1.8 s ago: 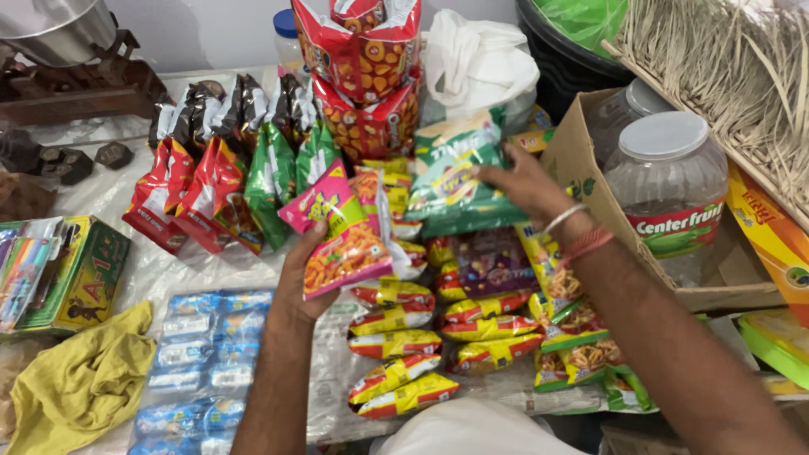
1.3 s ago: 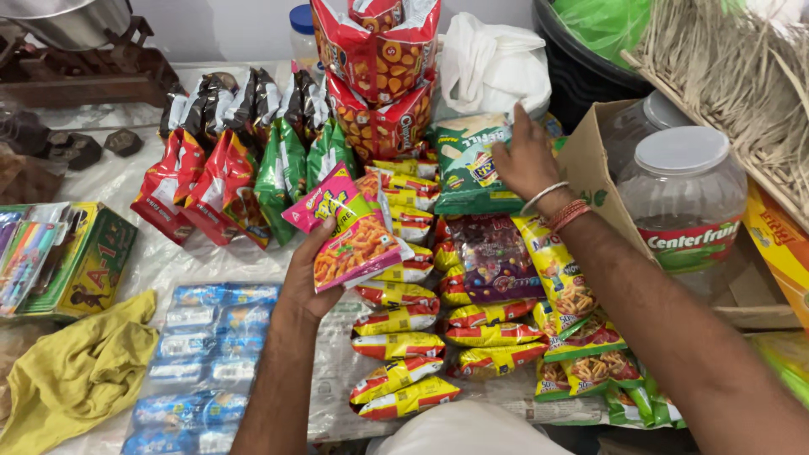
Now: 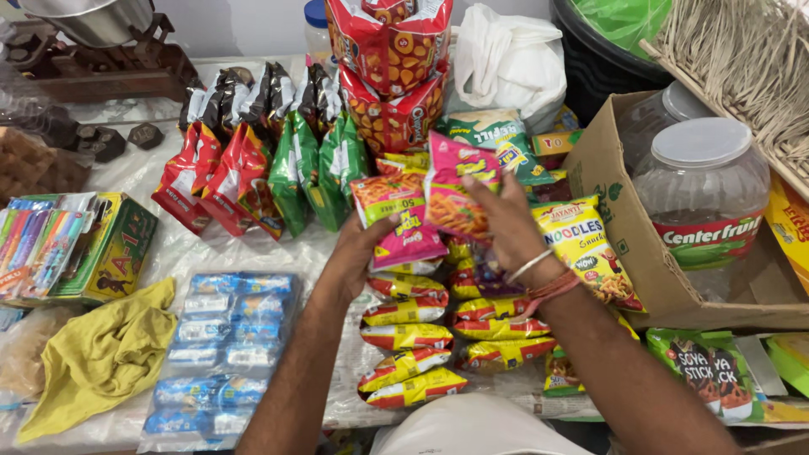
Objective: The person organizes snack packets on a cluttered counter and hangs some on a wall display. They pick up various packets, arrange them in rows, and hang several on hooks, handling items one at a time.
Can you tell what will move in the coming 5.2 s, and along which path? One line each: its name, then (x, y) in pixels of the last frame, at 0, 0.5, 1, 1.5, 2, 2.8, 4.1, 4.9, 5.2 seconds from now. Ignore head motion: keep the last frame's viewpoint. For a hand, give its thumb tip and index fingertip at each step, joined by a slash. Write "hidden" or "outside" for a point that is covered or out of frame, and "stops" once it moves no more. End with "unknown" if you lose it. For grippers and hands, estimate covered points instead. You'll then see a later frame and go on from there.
green Titan refill packets: (499, 142) (499, 142) (499, 142) (499, 142) (499, 142) (467, 158) stops
pink snack packet: (460, 187) (482, 169) (404, 163) (391, 157) (407, 160) (409, 168) (402, 167) stops
pink snack packet: (397, 220) (405, 178) (395, 193) (402, 197) (411, 203) stops
purple candy bag: (493, 272) (493, 272) (493, 272) (493, 272) (493, 272) (493, 272) (524, 244) (540, 305) (524, 353)
yellow noodles snack packet: (585, 250) (585, 250) (585, 250) (585, 250) (585, 250) (585, 250) (652, 245) (766, 270) (612, 240)
left hand: (394, 216)/(395, 201) (395, 177)/(389, 163) (391, 199)/(388, 163) (393, 202)/(376, 166) (400, 185)/(395, 172) (403, 198)/(392, 177) (494, 276)/(497, 265) (495, 354)/(492, 329) (508, 225)/(525, 218)
right hand: (468, 177)/(475, 163) (496, 162)/(514, 134) (414, 164)/(422, 130) (379, 180)/(388, 139) (420, 174)/(419, 145) (464, 155)/(491, 124) (568, 271)/(598, 221) (607, 250)/(624, 202) (502, 275)/(533, 221)

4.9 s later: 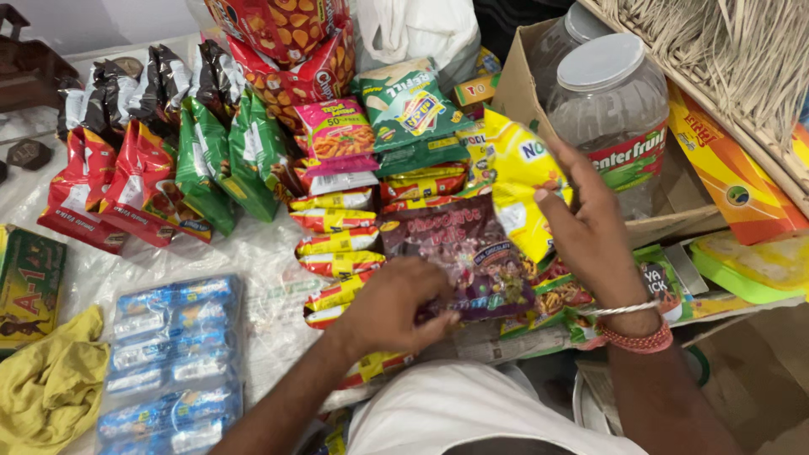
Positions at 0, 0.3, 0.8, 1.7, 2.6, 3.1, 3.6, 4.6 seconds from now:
purple candy bag: (458, 257) (431, 305) (431, 305) (511, 263) (512, 304) (496, 306) stops
yellow noodles snack packet: (525, 179) (449, 177) (457, 221) (602, 270) (571, 242) (543, 232) (506, 217) (520, 207)
large yellow noodles snack packet: hidden (544, 240) (544, 240) hidden hidden hidden (545, 251) (735, 233)
left hand: (447, 311)/(445, 288) (441, 183)/(465, 173) (444, 191)/(460, 190) (391, 259)/(405, 228) (427, 308)/(421, 293) (517, 232)/(497, 197) (469, 220)/(464, 192) (507, 229)/(483, 182)
right hand: (540, 192)/(553, 141) (442, 234)/(464, 174) (480, 241)/(480, 208) (595, 280)/(579, 252) (571, 269)/(565, 249) (553, 277)/(543, 262) (535, 334)/(532, 272) (808, 274)/(780, 258)

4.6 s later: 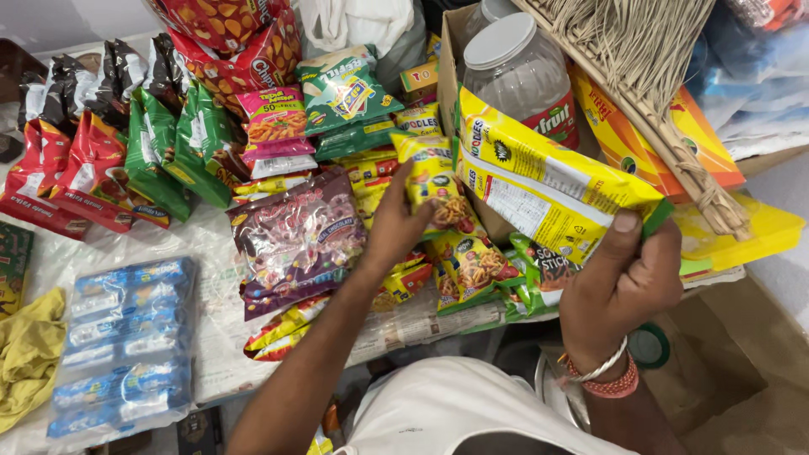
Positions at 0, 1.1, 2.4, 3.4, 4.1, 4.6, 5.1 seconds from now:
yellow noodles snack packet: (434, 181) (431, 142) (434, 117) stops
large yellow noodles snack packet: (550, 183) (518, 194) (485, 179) (479, 181) (437, 171) (430, 165) (439, 183)
left hand: (433, 204)/(412, 161) (452, 193)/(436, 152) (441, 147)/(427, 119) (456, 195)/(456, 148) (430, 147)/(438, 143) (417, 140)/(424, 139) (434, 160)/(422, 149)
right hand: (628, 222)/(618, 213) (585, 215)/(583, 207) (552, 197)/(560, 175) (541, 192)/(541, 163) (456, 262)/(447, 227) (443, 295)/(440, 254) (445, 305)/(445, 254)

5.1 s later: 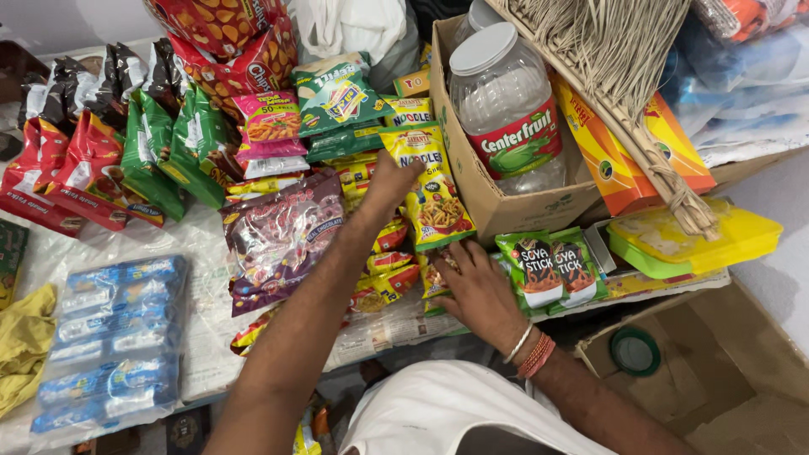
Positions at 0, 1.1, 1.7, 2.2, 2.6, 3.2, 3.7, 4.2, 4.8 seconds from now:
purple candy bag: (283, 238) (283, 238) (283, 238) (283, 238) (283, 238) (283, 238) (283, 238) (283, 238) (316, 209)
green Soya Stick packet: (532, 269) (532, 269) (551, 273) (546, 265) (551, 269) (525, 272) (531, 270) (536, 258) (536, 258)
green Soya Stick packet: (574, 267) (574, 267) (589, 262) (595, 259) (596, 260) (582, 260) (585, 262) (598, 258) (589, 255)
left hand: (422, 161)/(411, 151) (417, 160)/(390, 130) (479, 233)/(466, 202) (555, 314)/(552, 274) (569, 314)/(577, 260) (546, 305)/(563, 257) (567, 330)/(563, 259) (454, 281)/(427, 247) (278, 237)/(259, 243)
right hand: (435, 306)/(434, 255) (426, 285)/(428, 241) (551, 266)/(566, 247) (549, 278)/(551, 251) (610, 288)/(612, 258) (590, 299)/(575, 253) (583, 328)/(575, 263) (569, 301)/(562, 248) (417, 310)/(408, 270)

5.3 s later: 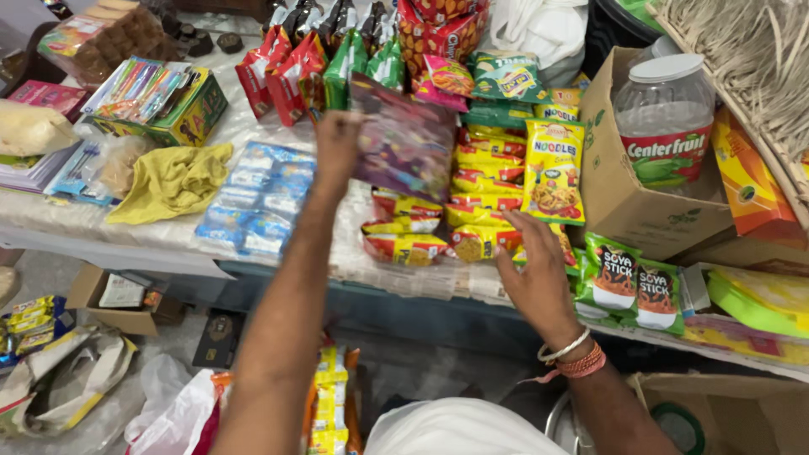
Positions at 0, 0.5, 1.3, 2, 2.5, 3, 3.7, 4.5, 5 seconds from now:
purple candy bag: (402, 136) (273, 196) (270, 217) stops
left hand: (357, 118)/(354, 126) (229, 188)/(221, 187) (382, 201)/(375, 185) (334, 354)/(310, 329) outside outside outside outside outside
right hand: (499, 253)/(508, 216) (409, 266)/(396, 216) (417, 259)/(423, 207) (353, 364)/(320, 327) outside outside outside outside outside

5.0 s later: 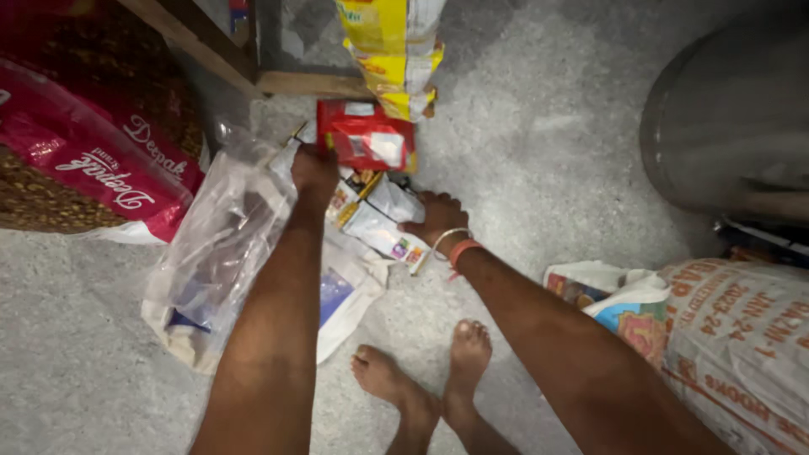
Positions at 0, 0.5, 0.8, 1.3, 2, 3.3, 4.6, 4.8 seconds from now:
red snack packet: (365, 136) (215, 248) hidden hidden hidden hidden hidden hidden
black and white Finger Chips packets: (383, 221) (395, 262) outside hidden hidden hidden hidden hidden
left hand: (334, 145)/(324, 153) (259, 257)/(254, 257) outside unknown
right hand: (405, 229)/(421, 201) (435, 261)/(442, 256) (681, 425)/(678, 420) unknown

